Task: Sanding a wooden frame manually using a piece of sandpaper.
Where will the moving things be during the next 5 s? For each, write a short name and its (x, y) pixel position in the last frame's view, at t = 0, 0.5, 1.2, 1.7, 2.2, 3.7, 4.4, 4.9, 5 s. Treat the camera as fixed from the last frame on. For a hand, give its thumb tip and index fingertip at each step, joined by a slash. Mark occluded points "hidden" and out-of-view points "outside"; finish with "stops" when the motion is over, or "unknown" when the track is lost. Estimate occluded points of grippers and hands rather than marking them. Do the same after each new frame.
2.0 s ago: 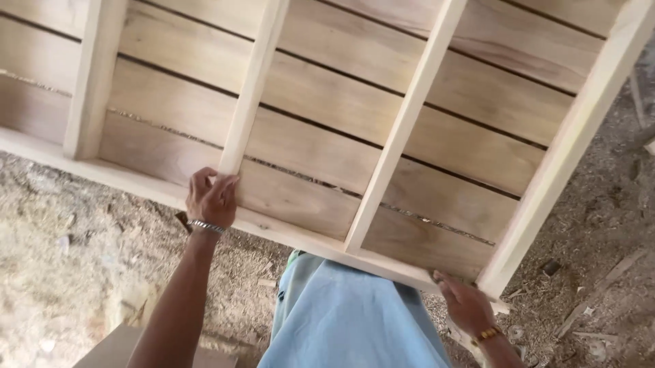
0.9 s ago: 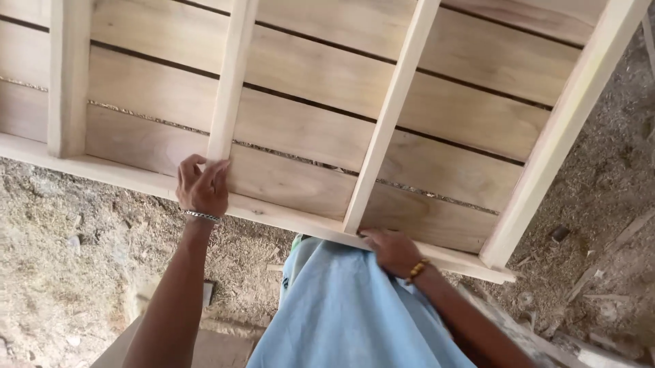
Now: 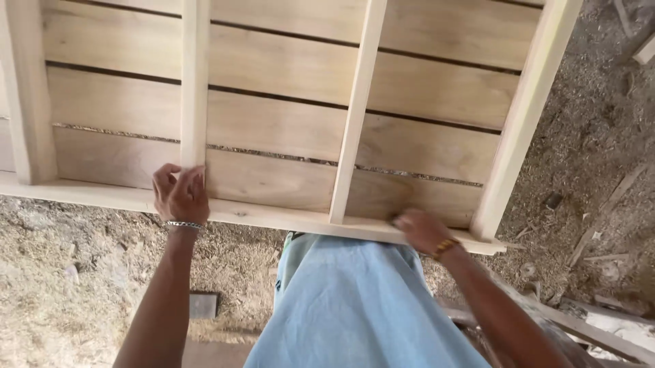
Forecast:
dark piece of sandpaper: (396, 221) (382, 223) (401, 214) (413, 218) (397, 211) (315, 209) (384, 219) (370, 219) (386, 220)
left hand: (197, 171)/(199, 172) (207, 164)/(206, 160) (202, 171)/(205, 169) (204, 173)/(206, 171) (205, 174)/(206, 175) (186, 181)/(151, 189) (190, 180)/(153, 185) stops
right hand: (399, 222)/(404, 227) (391, 228)/(389, 227) (410, 207)/(410, 206) (410, 219)/(419, 214) (403, 204)/(410, 204) (329, 202)/(329, 202) (372, 217)/(386, 207) (366, 217)/(369, 210) (379, 216)/(390, 212)

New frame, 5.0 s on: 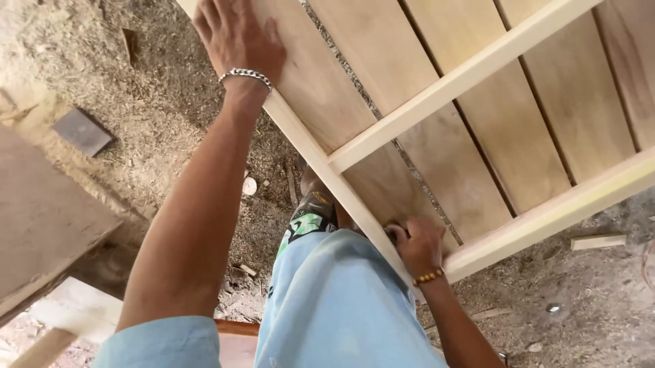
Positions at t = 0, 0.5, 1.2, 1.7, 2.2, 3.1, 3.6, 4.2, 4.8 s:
dark piece of sandpaper: (394, 233) (386, 211) (416, 199) (393, 236) (397, 242) (398, 246) (394, 237) (391, 222) (416, 228)
left hand: (268, 17)/outside (264, 15)/outside (262, 9)/outside (276, 18)/outside (274, 20)/outside (266, 12)/outside (265, 14)/outside (263, 19)/outside (316, 28)/outside
right hand: (391, 225)/(403, 231) (397, 200)/(406, 213) (428, 199)/(440, 213) (388, 230)/(405, 236) (390, 227)/(401, 227) (392, 232)/(412, 242) (390, 230)/(402, 234) (388, 215)/(403, 223) (425, 215)/(431, 226)

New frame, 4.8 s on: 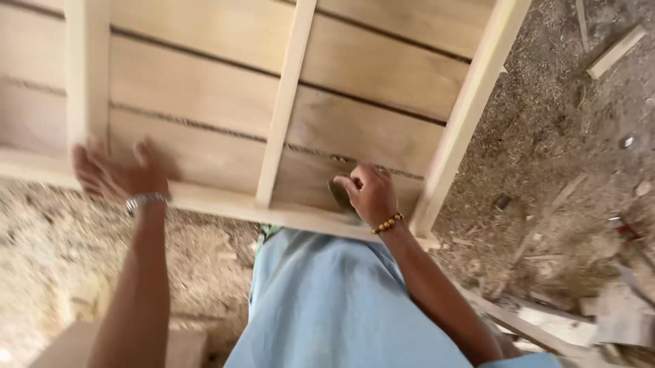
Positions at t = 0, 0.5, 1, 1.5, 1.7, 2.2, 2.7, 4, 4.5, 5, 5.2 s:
dark piece of sandpaper: (342, 194) (382, 173) (423, 208) (437, 214) (438, 213) (421, 207) (404, 203) (241, 162) (269, 175) (261, 175) (278, 181)
left hand: (140, 133)/(91, 140) (392, 168)/(389, 160) (422, 204)/(430, 206) (436, 206)/(444, 210) (436, 204)/(445, 210) (423, 199)/(428, 202) (405, 199)/(411, 198) (242, 149)/(249, 154) (277, 185)/(281, 186) (269, 171)/(271, 174) (288, 179)/(287, 178)
right hand: (337, 179)/(356, 182) (445, 198)/(439, 193) (504, 221)/(493, 217) (497, 223)/(487, 219) (499, 223)/(486, 220) (498, 221)/(486, 217) (501, 219)/(488, 215) (447, 208)/(472, 220) (440, 199)/(432, 204) stops

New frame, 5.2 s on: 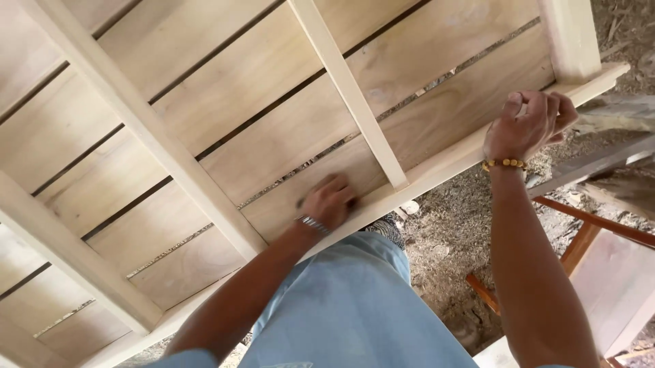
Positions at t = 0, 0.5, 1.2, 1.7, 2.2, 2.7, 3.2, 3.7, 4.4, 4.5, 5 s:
dark piece of sandpaper: (348, 204) (311, 206) (308, 220) (311, 234) (320, 238) (314, 249) (281, 255) (284, 234) (234, 272) (227, 275) (196, 287)
left hand: (354, 196)/(352, 196) (303, 197)/(309, 196) (158, 280)/(155, 282) (152, 292)/(153, 295) (157, 293)/(158, 296) (159, 295)/(162, 298) (157, 303)/(158, 304) (144, 306)/(147, 305) (99, 336)/(97, 332) (106, 328)/(106, 326) (107, 330)/(113, 330)
right hand: (524, 86)/(520, 102) (528, 86)/(524, 99) (308, 217)/(305, 212) (309, 228)/(309, 227) (313, 235)/(317, 229) (306, 247)/(313, 241) (287, 252)/(292, 241) (286, 241)/(298, 233) (237, 283)/(239, 275) (225, 279)/(230, 273) (195, 295)/(203, 289)

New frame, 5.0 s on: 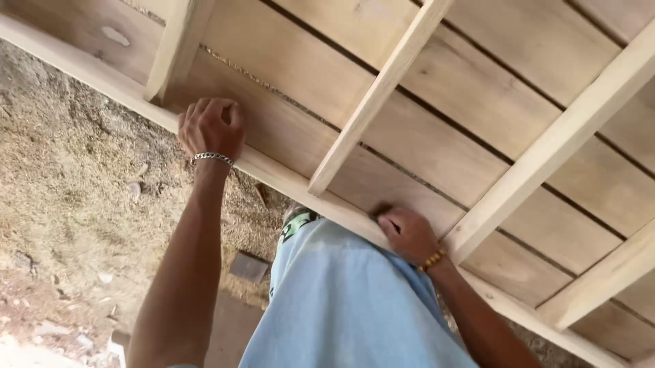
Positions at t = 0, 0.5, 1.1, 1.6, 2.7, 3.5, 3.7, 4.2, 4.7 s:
dark piece of sandpaper: (382, 213) (331, 190) (339, 191) (340, 198) (321, 190) (384, 228) (408, 190) (426, 203) (429, 244)
left hand: (227, 104)/(228, 111) (229, 103)/(229, 109) (228, 104)/(227, 108) (221, 109)/(222, 112) (220, 108)/(220, 110) (221, 100)/(221, 107) (242, 91)/(242, 95) (438, 195)/(436, 199) (430, 237)/(437, 239)
right hand: (378, 219)/(380, 219) (338, 197)/(340, 194) (343, 198)/(346, 199) (344, 215)/(343, 209) (329, 198)/(318, 194) (397, 237)/(377, 225) (416, 184)/(412, 177) (425, 211)/(415, 210) (520, 287)/(509, 288)

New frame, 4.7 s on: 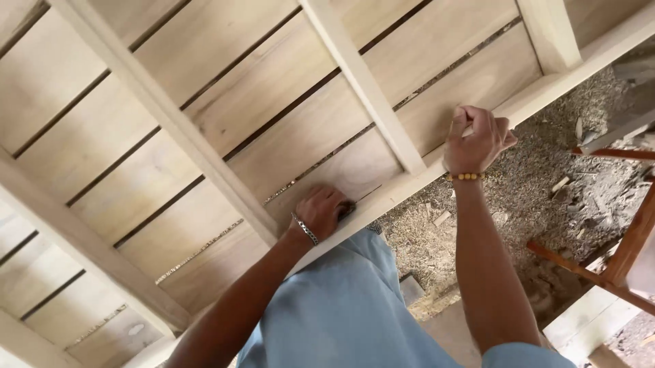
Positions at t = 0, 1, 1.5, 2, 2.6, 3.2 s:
dark piece of sandpaper: (345, 210) (378, 202) (396, 179) (382, 185) (396, 175) (376, 191)
left hand: (339, 206)/(342, 199) (385, 190)/(374, 184) (388, 172)/(392, 169) (383, 180)/(373, 184) (394, 170)/(389, 175) (379, 183)/(372, 186)

